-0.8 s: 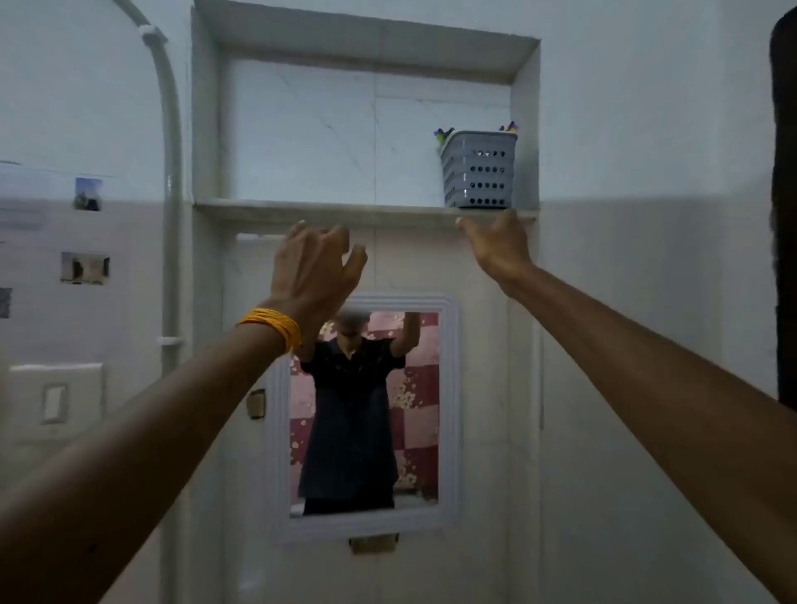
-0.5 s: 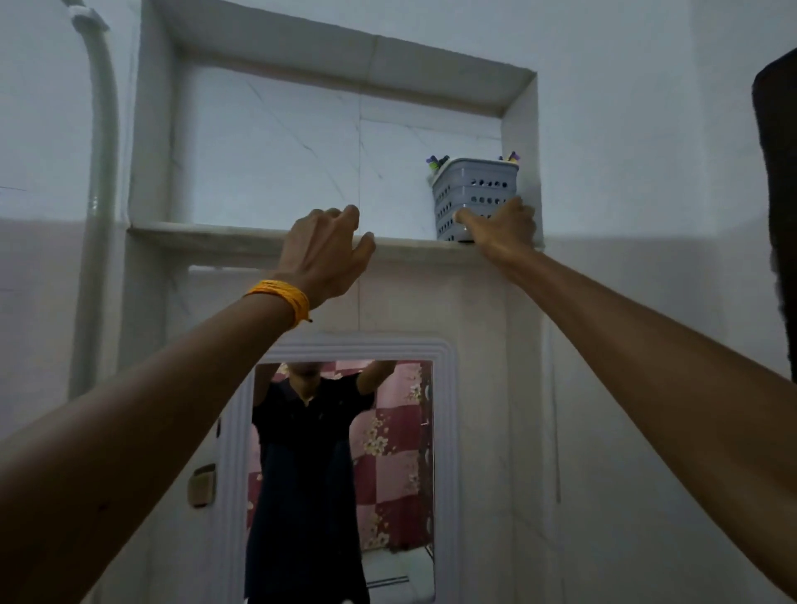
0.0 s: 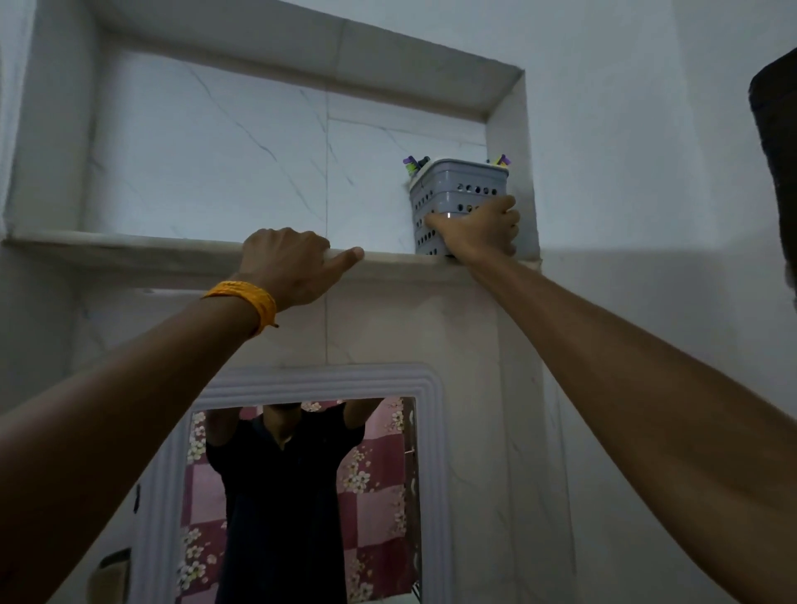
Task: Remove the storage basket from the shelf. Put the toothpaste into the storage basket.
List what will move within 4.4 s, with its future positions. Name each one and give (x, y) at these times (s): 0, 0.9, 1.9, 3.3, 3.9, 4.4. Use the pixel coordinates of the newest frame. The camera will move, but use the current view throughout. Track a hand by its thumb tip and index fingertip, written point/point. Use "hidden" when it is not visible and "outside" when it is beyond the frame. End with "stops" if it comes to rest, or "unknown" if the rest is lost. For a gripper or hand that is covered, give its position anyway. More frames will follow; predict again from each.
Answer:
gray perforated storage basket: (457, 203) (464, 301) outside outside outside outside
left hand: (357, 250)/(307, 272) (344, 337)/(324, 305) outside outside outside outside
right hand: (426, 218)/(508, 200) (430, 328)/(504, 277) outside outside outside outside

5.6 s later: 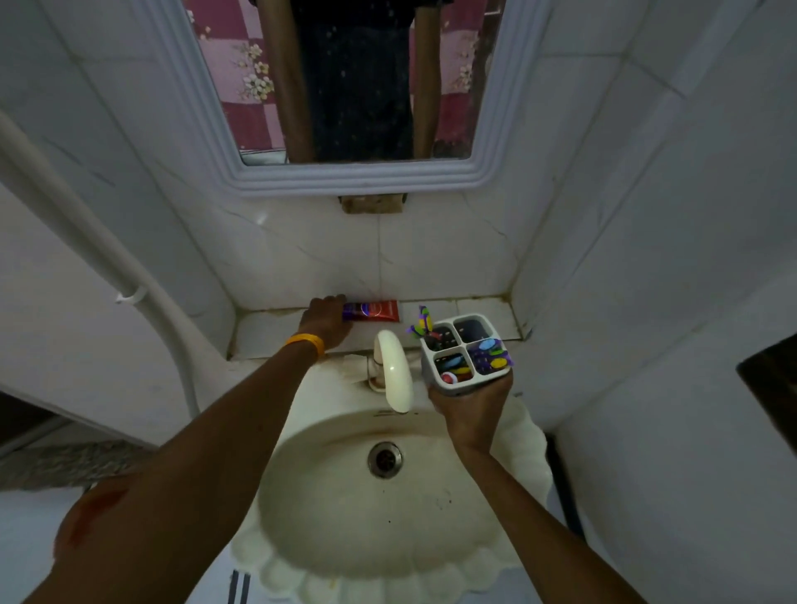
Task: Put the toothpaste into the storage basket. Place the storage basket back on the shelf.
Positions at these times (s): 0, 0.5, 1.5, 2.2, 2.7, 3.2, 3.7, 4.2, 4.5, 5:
gray perforated storage basket: (464, 356) (464, 357) (463, 360) (465, 359) (467, 336) (568, 75) outside hidden hidden hidden
purple and red toothpaste tube with white cap: (367, 311) (364, 320) (478, 312) (487, 321) (487, 321) (487, 321) (487, 321) hidden hidden hidden
left hand: (348, 323)/(342, 300) (345, 332)/(335, 312) (449, 294)/(472, 284) (468, 304)/(475, 305) (390, 256)/(388, 243) outside unknown
right hand: (423, 386)/(492, 359) (421, 391)/(488, 359) (420, 380)/(486, 354) (421, 381)/(489, 357) (431, 356)/(495, 330) (495, 78)/(624, 37) unknown

